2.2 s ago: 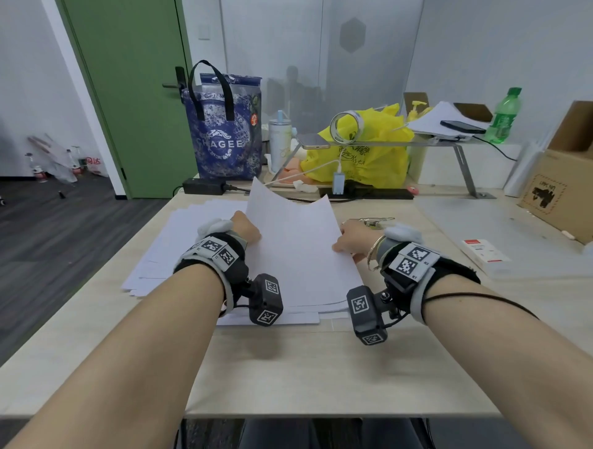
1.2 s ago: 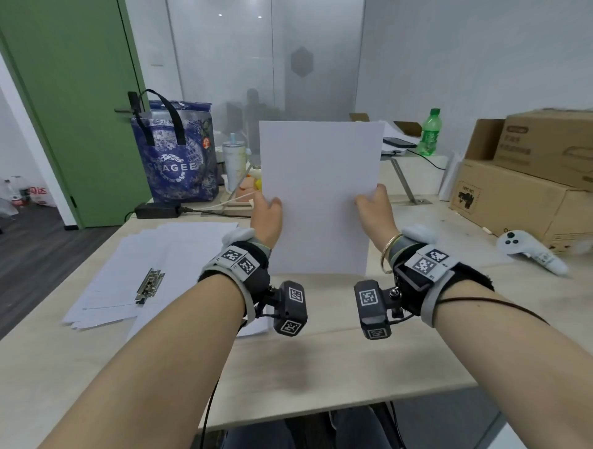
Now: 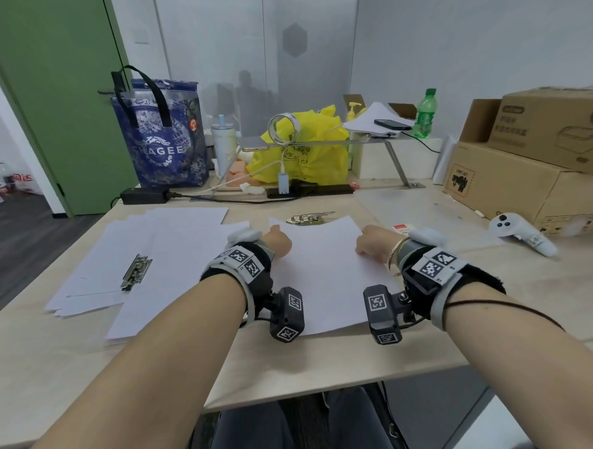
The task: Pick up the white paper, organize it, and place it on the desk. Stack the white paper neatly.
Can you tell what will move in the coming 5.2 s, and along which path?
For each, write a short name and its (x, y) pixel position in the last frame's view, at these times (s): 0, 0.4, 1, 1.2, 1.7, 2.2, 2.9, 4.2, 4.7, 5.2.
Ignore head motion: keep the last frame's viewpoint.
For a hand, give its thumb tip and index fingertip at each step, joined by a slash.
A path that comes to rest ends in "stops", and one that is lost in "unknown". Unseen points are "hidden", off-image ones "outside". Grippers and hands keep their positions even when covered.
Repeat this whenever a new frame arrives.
first stack of white paper: (322, 271) (321, 264) (321, 254) (327, 255) (319, 241) (304, 235) (296, 242) (302, 242) (292, 255) (292, 255)
right hand: (362, 249)/(361, 249) (363, 241)/(362, 236) (352, 249)/(354, 247) (351, 250)/(354, 245) (336, 223)/(341, 214) (322, 206)/(324, 205) (294, 206)/(286, 202) (296, 224)/(292, 220) (303, 227)/(310, 222) (273, 255)/(274, 237)

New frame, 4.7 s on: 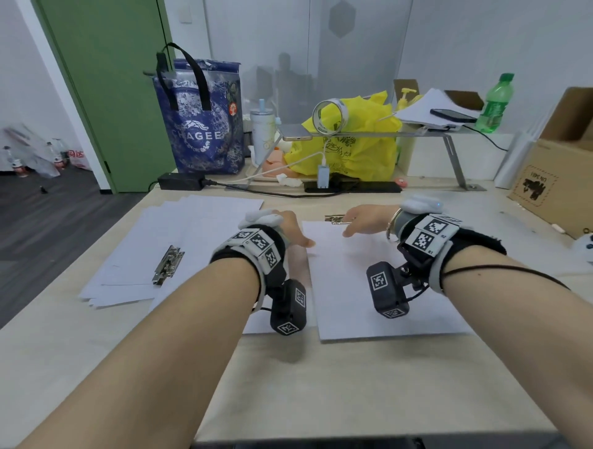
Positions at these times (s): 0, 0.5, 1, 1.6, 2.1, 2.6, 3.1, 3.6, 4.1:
transparent clip folder with paper: (298, 268) (298, 268) (242, 286) (233, 282) (236, 266) (307, 228) (413, 283) (402, 293) (399, 272)
left hand: (316, 244)/(289, 231) (217, 257)/(202, 250) (199, 262)/(174, 261) (188, 265)/(162, 253) (196, 208)/(203, 196) (310, 126)/(304, 159) (399, 226)/(364, 245) (379, 315)/(356, 266) (366, 320)/(363, 260)
right hand: (347, 231)/(355, 225) (314, 262)/(315, 241) (281, 323)/(289, 272) (283, 317)/(292, 266) (289, 313)/(286, 274) (310, 292)/(300, 246) (366, 287)/(390, 336) (417, 314)/(431, 328) (440, 277)/(441, 272)

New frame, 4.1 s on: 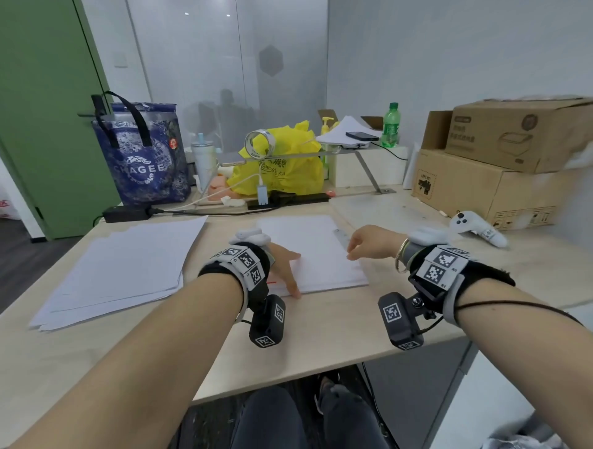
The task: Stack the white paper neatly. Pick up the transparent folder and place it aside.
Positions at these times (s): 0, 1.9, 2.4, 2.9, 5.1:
transparent clip folder with paper: (310, 252) (297, 230) (276, 215) (276, 215) (375, 219)
empty transparent clip folder: (385, 213) (374, 207) (347, 211) (333, 214) (293, 231)
left hand: (297, 297)/(294, 254) (291, 270)/(281, 238) (329, 221)/(325, 237) (307, 224)/(306, 231) (261, 231)/(256, 253)
right hand: (347, 255)/(350, 252) (368, 236)/(369, 238) (327, 249)/(339, 244) (342, 227)/(356, 238) (355, 250)/(360, 238)

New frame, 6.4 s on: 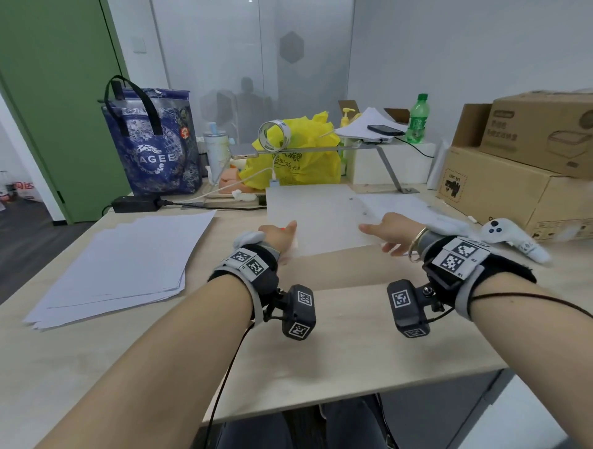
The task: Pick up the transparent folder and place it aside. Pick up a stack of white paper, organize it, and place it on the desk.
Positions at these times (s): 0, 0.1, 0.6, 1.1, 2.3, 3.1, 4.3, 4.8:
empty transparent clip folder: (320, 220) (333, 223) (386, 240) (382, 209) (302, 253) (283, 233) stops
second stack of white paper: (126, 264) (126, 264) (126, 264) (126, 264) (126, 264) (157, 256) (159, 264) (160, 272)
left hand: (296, 220)/(283, 241) (313, 222)/(294, 240) (362, 253)/(348, 263) (368, 236)/(344, 248) (215, 252)/(217, 248) (94, 257)/(91, 261) (86, 276)/(76, 276) (81, 270)/(85, 281)
right hand: (360, 226)/(378, 234) (373, 227)/(394, 241) (424, 240)/(445, 245) (426, 185)/(431, 185) (256, 237)/(274, 240) (207, 252)/(229, 233) (185, 261)/(186, 261) (178, 268)/(187, 262)

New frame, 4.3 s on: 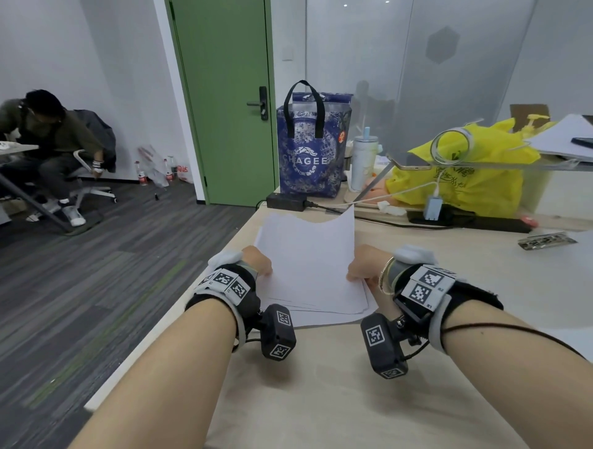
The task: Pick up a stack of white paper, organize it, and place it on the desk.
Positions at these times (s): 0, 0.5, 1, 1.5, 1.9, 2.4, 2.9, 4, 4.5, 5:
second stack of white paper: (309, 267) (307, 274) (307, 265) (312, 266) (348, 228) (415, 217) (483, 181) (507, 225) (515, 224) (512, 230)
left hand: (264, 270)/(252, 266) (259, 262)/(258, 273) (264, 260)/(247, 251) (257, 261)/(242, 265) (298, 232)/(272, 247) (379, 218)/(367, 207) (436, 186)/(422, 166) (490, 206)/(461, 187) (473, 220)/(468, 203) (480, 244)/(478, 236)
right hand: (353, 277)/(356, 278) (346, 283)/(352, 277) (346, 278)/(352, 273) (365, 265)/(365, 264) (410, 237)/(399, 236) (500, 244)/(496, 228) outside outside outside outside

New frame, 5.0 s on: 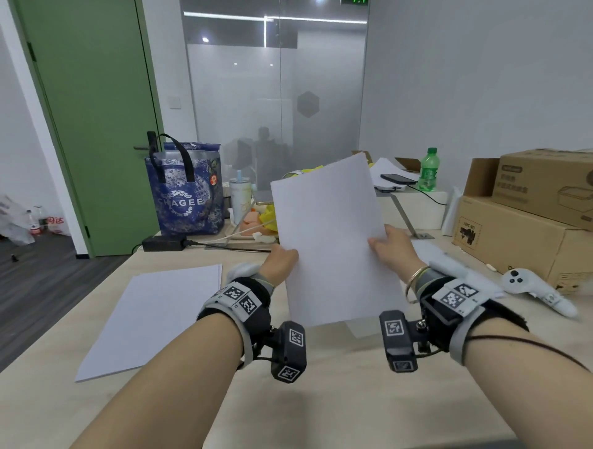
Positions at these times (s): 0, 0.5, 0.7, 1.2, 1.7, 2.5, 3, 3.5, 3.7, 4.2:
empty transparent clip folder: (361, 329) (279, 313) (265, 310) (362, 270) (365, 273) stops
second stack of white paper: (332, 243) (331, 281) (323, 283) (299, 296) (297, 304) (298, 303) (297, 297) (293, 293) (287, 295) (283, 297)
left hand: (295, 256)/(295, 250) (267, 325)/(256, 306) (245, 307)/(251, 286) (234, 311)/(241, 287) (236, 314)/(238, 286) (236, 295)/(233, 279) (238, 264)/(237, 272) (238, 259)/(239, 267) (237, 259)/(238, 267) (240, 271)/(238, 278)
right hand: (373, 239)/(371, 231) (372, 270)/(368, 268) (358, 276)/(359, 271) (336, 289)/(338, 284) (339, 284)/(341, 284) (335, 289)/(337, 289) (330, 291)/(331, 287) (327, 289)/(328, 285) (321, 289)/(322, 285) (324, 275)/(329, 278)

